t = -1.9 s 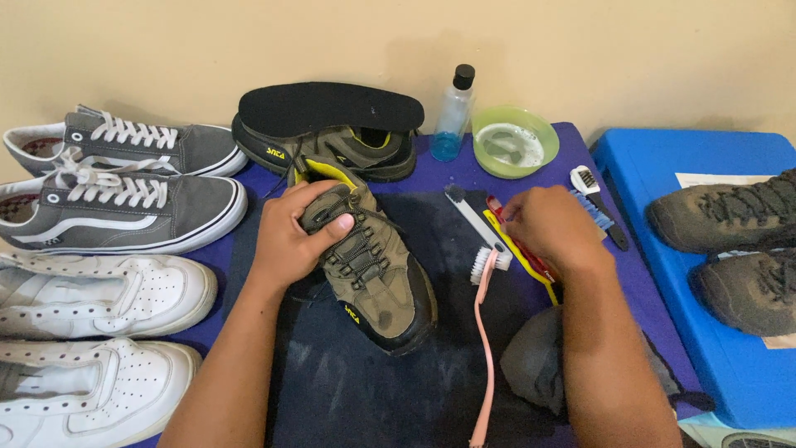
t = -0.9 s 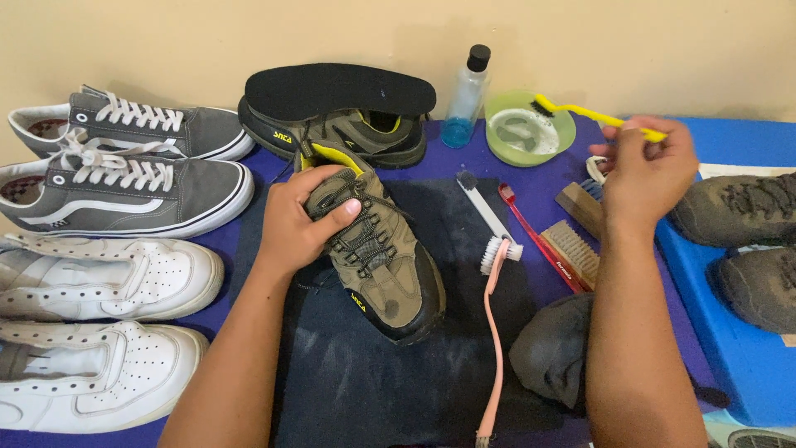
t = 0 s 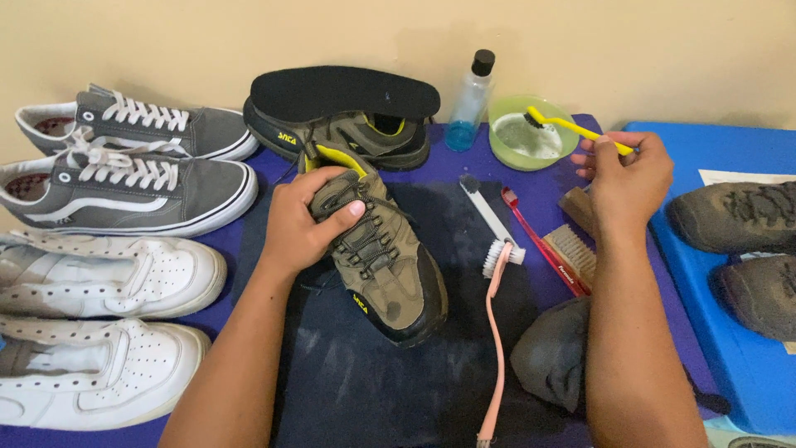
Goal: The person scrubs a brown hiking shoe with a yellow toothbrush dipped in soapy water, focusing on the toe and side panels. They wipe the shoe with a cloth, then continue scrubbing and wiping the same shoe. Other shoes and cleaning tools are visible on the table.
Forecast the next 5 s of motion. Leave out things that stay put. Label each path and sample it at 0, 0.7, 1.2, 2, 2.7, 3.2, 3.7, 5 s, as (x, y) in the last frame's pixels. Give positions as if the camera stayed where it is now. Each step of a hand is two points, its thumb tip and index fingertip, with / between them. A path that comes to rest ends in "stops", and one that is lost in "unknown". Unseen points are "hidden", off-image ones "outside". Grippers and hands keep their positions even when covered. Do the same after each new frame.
yellow toothbrush: (580, 131) (612, 134) (545, 177) (506, 227) (501, 257) (488, 254) (488, 257) (477, 262)
brown hiking shoe with yellow lining: (372, 244) (370, 244) (371, 245) (362, 233) stops
left hand: (360, 205)/(354, 180) (361, 204)/(346, 195) (362, 204)/(343, 199) (344, 190)/(319, 205) (342, 183)/(320, 202) (340, 184)/(319, 203) (341, 187)/(320, 205) (349, 185)/(324, 206)
right hand: (606, 139)/(608, 137) (651, 130)/(649, 131) (582, 139)/(578, 148) (557, 182)/(521, 197) (497, 261)/(502, 230) (491, 242)/(484, 241) (489, 247)/(484, 246) (479, 250)/(476, 247)

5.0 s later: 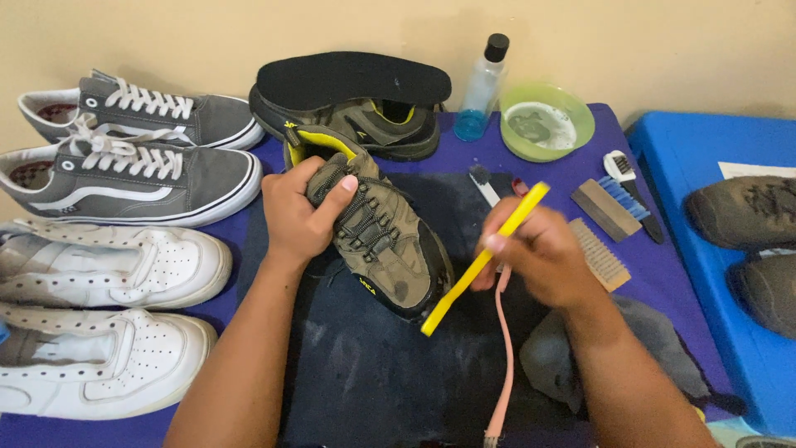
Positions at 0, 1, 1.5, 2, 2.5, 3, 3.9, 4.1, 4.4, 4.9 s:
yellow toothbrush: (485, 256) (469, 262) (482, 238) (499, 224) (503, 222) (504, 215) (492, 230) (479, 243) (501, 213) (490, 244)
left hand: (353, 177)/(328, 198) (355, 178)/(331, 197) (354, 177)/(331, 199) (358, 179)/(333, 200) (362, 178)/(334, 196) (360, 175)/(330, 198) (358, 177)/(332, 196) (361, 177)/(335, 198) (365, 176)/(337, 198) (377, 188)/(345, 206)
right hand: (488, 245)/(484, 242) (471, 248)/(464, 247) (490, 219)/(485, 219) (506, 211)/(498, 210) (518, 203)/(507, 203) (515, 199)/(507, 199) (507, 210)/(498, 211) (489, 225)/(480, 225) (514, 194)/(505, 196) (485, 232)/(487, 224)

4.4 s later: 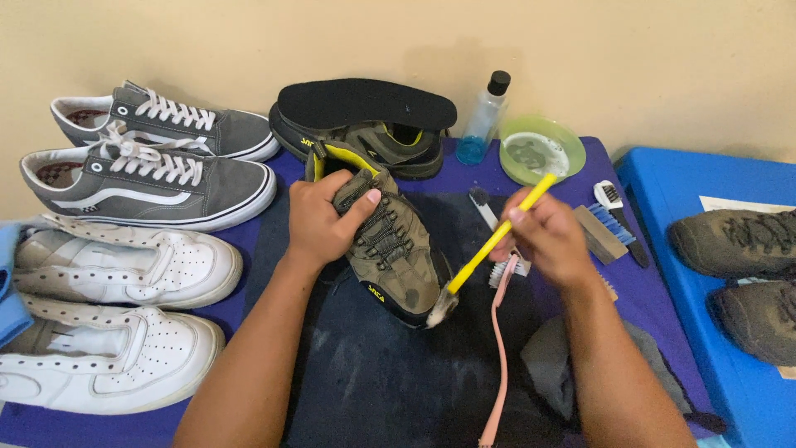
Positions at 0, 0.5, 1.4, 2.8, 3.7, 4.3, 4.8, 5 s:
yellow toothbrush: (501, 231) (491, 260) (499, 259) (499, 244) (492, 259) (501, 262) (504, 245) (492, 262)
left hand: (378, 190)/(351, 209) (389, 202)/(359, 217) (451, 278)/(441, 285) (447, 274)/(437, 282) stops
right hand: (514, 214)/(505, 216) (487, 248)/(488, 241) (492, 258)/(482, 268) (489, 249)/(480, 256) (479, 268)/(471, 274) (487, 270)/(478, 273) (486, 256)/(479, 258) (479, 270)/(470, 277)

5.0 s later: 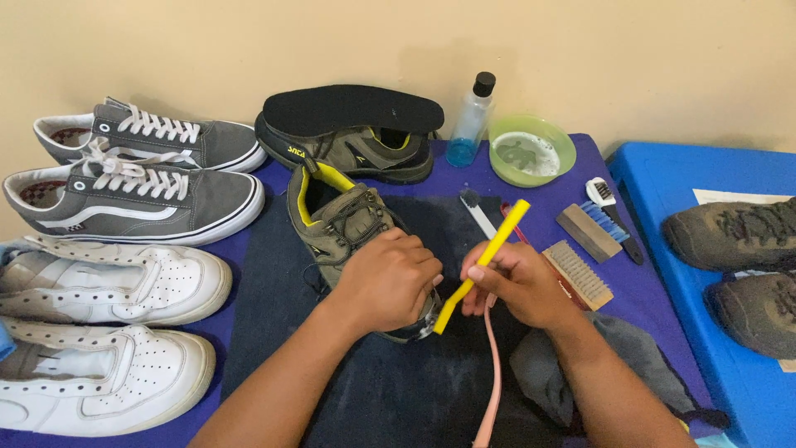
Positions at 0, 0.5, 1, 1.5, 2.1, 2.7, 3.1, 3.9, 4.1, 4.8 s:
yellow toothbrush: (481, 265) (494, 251) (503, 251) (493, 259) (498, 253) (500, 250) (498, 256) (487, 273) (498, 262) (478, 285)
right hand: (469, 274)/(460, 281) (475, 264)/(468, 267) (488, 258)/(479, 267) (483, 265)/(471, 274) (490, 255)/(477, 264) (485, 257)/(474, 265) (492, 255)/(476, 265) (471, 283)/(465, 287) (483, 268)/(477, 274) (458, 297)/(456, 300)

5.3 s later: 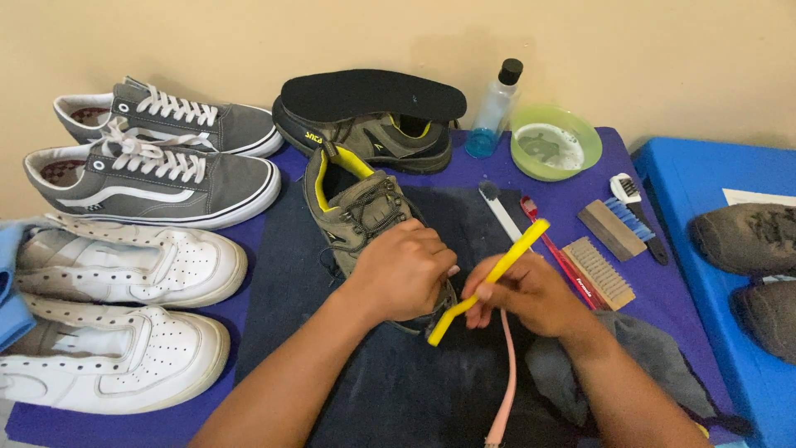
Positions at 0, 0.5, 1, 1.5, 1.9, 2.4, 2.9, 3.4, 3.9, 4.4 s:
yellow toothbrush: (490, 280) (481, 277) (488, 272) (497, 253) (490, 260) (512, 249) (513, 264) (499, 266) (519, 248) (509, 269)
right hand: (471, 294)/(465, 294) (466, 289)/(458, 291) (471, 285)/(461, 287) (488, 262)/(476, 265) (480, 270)/(468, 275) (501, 255)/(487, 259) (498, 273)/(487, 276) (486, 278)/(476, 277) (499, 258)/(491, 262) (495, 283)/(482, 281)

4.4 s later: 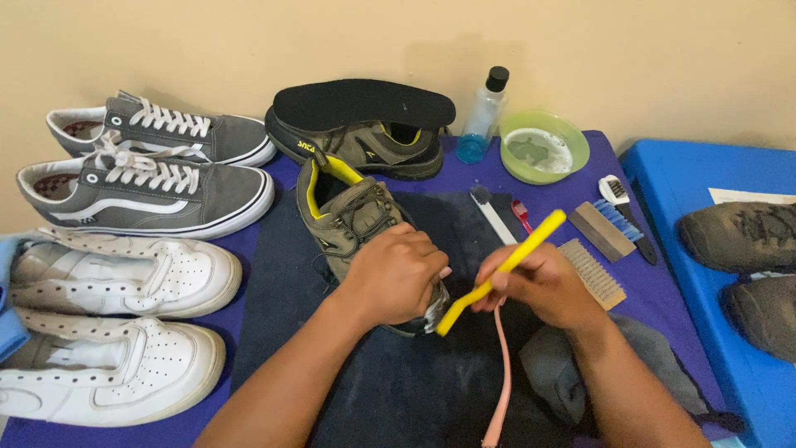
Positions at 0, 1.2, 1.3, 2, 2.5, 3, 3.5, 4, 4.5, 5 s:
yellow toothbrush: (501, 271) (502, 264) (491, 264) (490, 260) (509, 248) (493, 255) (507, 254) (507, 260) (500, 245) (488, 263)
right hand: (487, 285)/(475, 284) (486, 269)/(477, 273) (476, 271)/(467, 272) (479, 269)/(468, 270) (498, 256)/(485, 257) (484, 266)/(471, 265) (494, 262)/(481, 264) (487, 271)/(476, 271) (486, 256)/(476, 255) (477, 274)/(466, 273)

